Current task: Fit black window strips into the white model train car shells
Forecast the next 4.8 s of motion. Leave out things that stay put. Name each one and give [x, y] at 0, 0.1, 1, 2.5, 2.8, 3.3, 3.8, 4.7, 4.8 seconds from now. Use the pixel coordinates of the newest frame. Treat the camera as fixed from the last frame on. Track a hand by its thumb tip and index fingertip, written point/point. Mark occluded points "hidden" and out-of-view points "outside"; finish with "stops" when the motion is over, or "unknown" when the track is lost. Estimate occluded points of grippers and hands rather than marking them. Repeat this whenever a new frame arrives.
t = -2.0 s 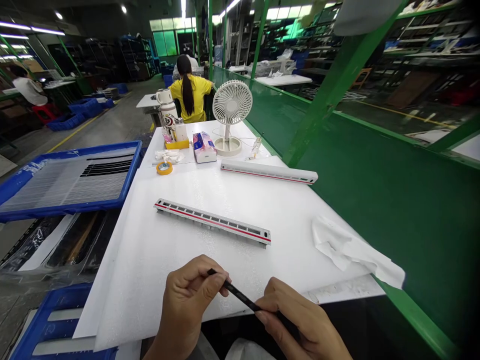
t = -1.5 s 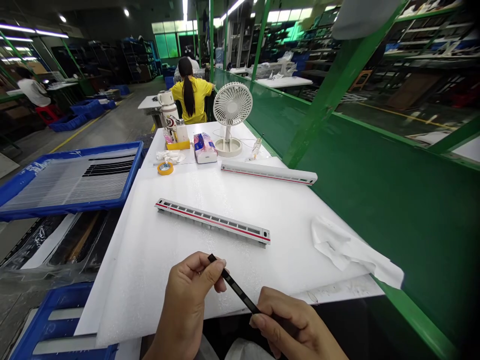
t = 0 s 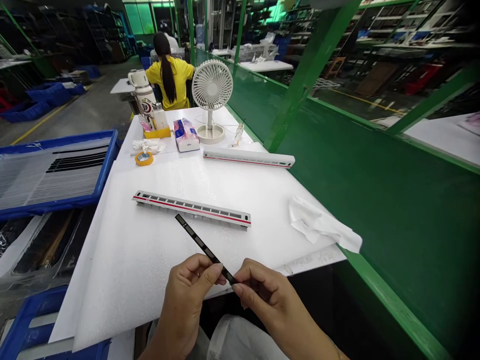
black window strip: [223, 270] [224, 270] [196, 300] [197, 309] [203, 301] [201, 308] [205, 307] [192, 299] [186, 296]
left hand: [222, 264]/[223, 276] [221, 262]/[221, 275] [218, 296]/[227, 295] [222, 305]/[231, 307] [216, 302]/[222, 299] [217, 302]/[227, 303] [215, 305]/[222, 302] [221, 301]/[231, 300] [220, 300]/[228, 301]
right hand: [233, 283]/[237, 296] [232, 280]/[236, 294] [247, 290]/[232, 287] [235, 304]/[226, 307] [239, 299]/[228, 303] [240, 305]/[224, 306] [234, 304]/[222, 302] [249, 299]/[237, 297] [250, 299]/[236, 299]

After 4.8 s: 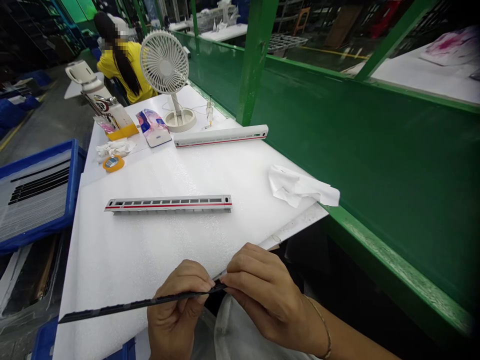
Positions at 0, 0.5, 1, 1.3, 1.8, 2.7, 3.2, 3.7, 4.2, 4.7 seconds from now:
black window strip: [165, 299] [161, 310] [158, 299] [160, 291] [158, 279] [155, 294] [163, 287] [174, 290] [182, 287] [192, 282]
left hand: [204, 291]/[210, 291] [213, 291]/[216, 288] [203, 289]/[205, 287] [195, 292]/[194, 278] [185, 275]/[187, 276] [193, 279]/[190, 266] [182, 285]/[182, 283] [181, 291]/[178, 277] [178, 284]/[179, 284] [175, 280]/[179, 271]
right hand: [232, 282]/[218, 286] [233, 281]/[220, 274] [237, 281]/[229, 274] [247, 273]/[237, 270] [247, 273]/[237, 273] [220, 267]/[212, 274] [215, 280]/[201, 286] [223, 275]/[211, 285] [216, 282]/[208, 291] [218, 274]/[212, 288]

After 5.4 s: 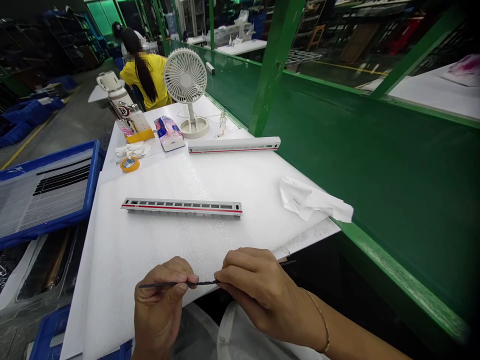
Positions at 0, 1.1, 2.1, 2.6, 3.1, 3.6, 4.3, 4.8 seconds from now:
black window strip: [213, 282] [173, 211] [164, 205] [161, 206] [162, 208] [170, 205] [184, 202] [187, 202]
white train car shell with red stripe: [182, 207] [182, 207] [188, 212] [188, 214] [191, 214] [194, 214] stops
left hand: [186, 282]/[186, 280] [127, 216]/[122, 207] [131, 223]/[128, 213] [128, 228]/[129, 212] [127, 233]/[131, 214] [127, 229]/[135, 214] [138, 228]/[143, 213] [133, 224]/[143, 214]
right hand: [224, 277]/[217, 287] [190, 214]/[173, 210] [162, 207]/[149, 211] [160, 210]/[147, 212] [154, 212]/[149, 214] [156, 210]/[150, 214] [158, 212]/[150, 214] [163, 217]/[154, 216]

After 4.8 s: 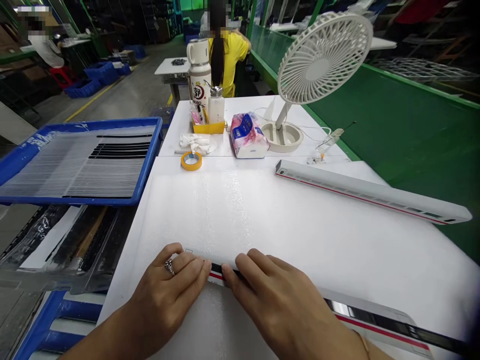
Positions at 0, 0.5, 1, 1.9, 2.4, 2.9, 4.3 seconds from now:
black window strip: [307, 298] [310, 302] [317, 298] [313, 295] [313, 310] [327, 352] [322, 344]
white train car shell with red stripe: [289, 296] [292, 297] [289, 299] [291, 296] [293, 296] [297, 309] [294, 299]
left hand: [196, 278]/[213, 268] [196, 276]/[218, 268] [195, 276]/[212, 267] [195, 281]/[211, 264] [198, 273]/[201, 267] [207, 300]/[204, 286] [217, 307]/[213, 286]
right hand: [239, 284]/[225, 273] [250, 282]/[223, 274] [253, 280]/[226, 280] [239, 288]/[223, 271] [249, 305]/[220, 281] [258, 358]/[221, 313] outside/[245, 322]

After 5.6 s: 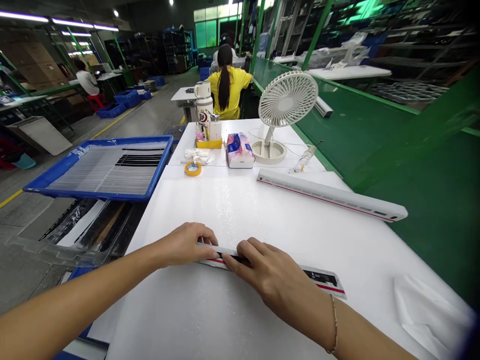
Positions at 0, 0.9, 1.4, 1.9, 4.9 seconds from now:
black window strip: [266, 267] hidden hidden [254, 277] [223, 282]
white train car shell with red stripe: [263, 268] [213, 247] [191, 238] [247, 245] [231, 271]

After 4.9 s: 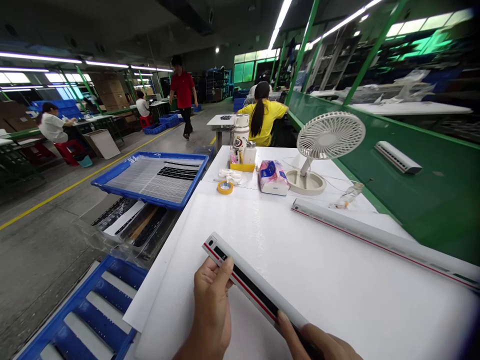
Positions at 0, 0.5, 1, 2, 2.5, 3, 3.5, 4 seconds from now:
black window strip: [261, 298] [298, 299] outside hidden outside outside outside outside
white train car shell with red stripe: [264, 294] [281, 308] stops
left hand: [233, 254]/[234, 249] [217, 266]/[218, 264] outside outside outside outside outside outside

